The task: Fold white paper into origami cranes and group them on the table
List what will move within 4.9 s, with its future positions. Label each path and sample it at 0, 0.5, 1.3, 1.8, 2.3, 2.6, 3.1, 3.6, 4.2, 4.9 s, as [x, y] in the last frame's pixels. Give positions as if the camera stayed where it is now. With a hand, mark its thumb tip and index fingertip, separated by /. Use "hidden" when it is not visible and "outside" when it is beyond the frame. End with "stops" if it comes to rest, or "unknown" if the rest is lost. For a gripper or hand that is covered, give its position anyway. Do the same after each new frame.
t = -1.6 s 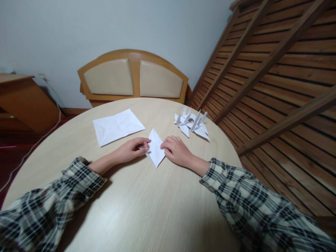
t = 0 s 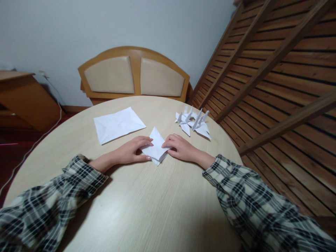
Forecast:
left hand: [150, 160]/[154, 146] [150, 156]/[154, 143] [147, 146]/[154, 145] [148, 143]/[148, 146] [143, 132]/[151, 142] [147, 144]/[153, 143] [149, 147]/[153, 144] [150, 146]/[152, 144] [150, 146]/[151, 142] [150, 139]/[147, 146]
right hand: [167, 150]/[162, 150] [166, 147]/[166, 149] [164, 143]/[164, 144] [165, 142]/[164, 139] [167, 140]/[166, 141] [168, 140]/[167, 140] [167, 140]/[166, 139] [166, 142]/[165, 142] stops

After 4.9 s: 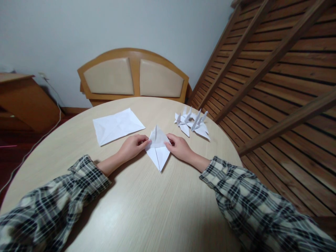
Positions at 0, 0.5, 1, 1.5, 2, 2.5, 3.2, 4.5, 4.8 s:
left hand: [151, 141]/[147, 148] [151, 141]/[148, 147] [150, 141]/[148, 147] [151, 141]/[148, 146] [150, 142]/[148, 147] [151, 141]/[148, 147] [150, 142]/[148, 146] [150, 143]/[152, 137] [150, 145]/[152, 134]
right hand: [165, 143]/[164, 143] [168, 140]/[162, 139] [168, 147]/[160, 141] [165, 143]/[160, 141] [162, 143]/[160, 141] [161, 143]/[162, 143] [164, 147]/[158, 140] [160, 149]/[157, 137] [162, 146]/[158, 133]

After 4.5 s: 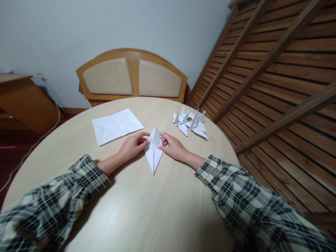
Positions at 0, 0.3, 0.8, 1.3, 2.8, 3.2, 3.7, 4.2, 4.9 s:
left hand: [149, 142]/[150, 137] [149, 145]/[151, 134] [149, 144]/[151, 133] [151, 144]/[152, 140] [150, 146]/[152, 142] [150, 146]/[154, 139] [155, 154]/[155, 139] [152, 146]/[152, 146] [153, 159]/[156, 145]
right hand: [159, 148]/[155, 136] [161, 145]/[157, 132] [160, 146]/[159, 141] [159, 147]/[156, 141] [159, 150]/[154, 146] [159, 150]/[154, 146] [159, 148]/[154, 146] [162, 145]/[156, 143] [159, 147]/[158, 142]

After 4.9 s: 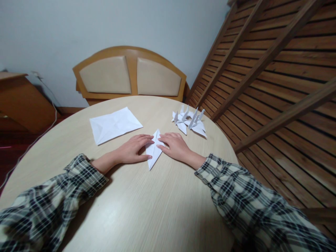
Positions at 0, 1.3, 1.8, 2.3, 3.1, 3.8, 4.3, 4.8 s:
partly folded white origami paper: [154, 149] [156, 139] [154, 143] stops
left hand: [152, 158]/[154, 144] [147, 147]/[156, 146] [154, 154]/[149, 147] [153, 152]/[148, 147] [152, 147]/[148, 147] [148, 146]/[150, 144] [148, 146]/[152, 144] [148, 147]/[152, 146]
right hand: [157, 146]/[157, 141] [162, 144]/[160, 144] [158, 150]/[158, 148] [157, 150]/[159, 148] [159, 146]/[160, 147] [161, 145]/[158, 145] stops

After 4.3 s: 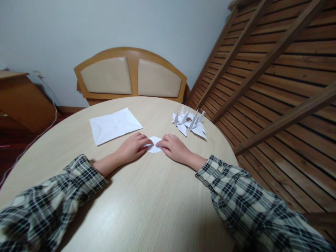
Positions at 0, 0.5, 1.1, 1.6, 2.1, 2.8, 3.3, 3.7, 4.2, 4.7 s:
right hand: [160, 146]/[156, 147] [161, 147]/[156, 148] [163, 147]/[158, 148] [164, 145]/[156, 143] [163, 146]/[157, 144] [163, 149]/[156, 150] [162, 150]/[155, 151] [163, 149]/[156, 149] [158, 154]/[157, 152] [157, 153]/[157, 152]

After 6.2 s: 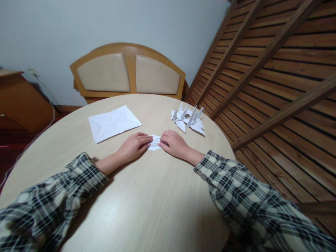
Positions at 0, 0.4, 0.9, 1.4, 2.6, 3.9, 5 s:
right hand: [158, 143]/[162, 145] [159, 143]/[163, 144] [163, 142]/[161, 142] [160, 146]/[156, 145] [153, 150]/[157, 145] [153, 151]/[156, 145] [156, 148]/[156, 146]

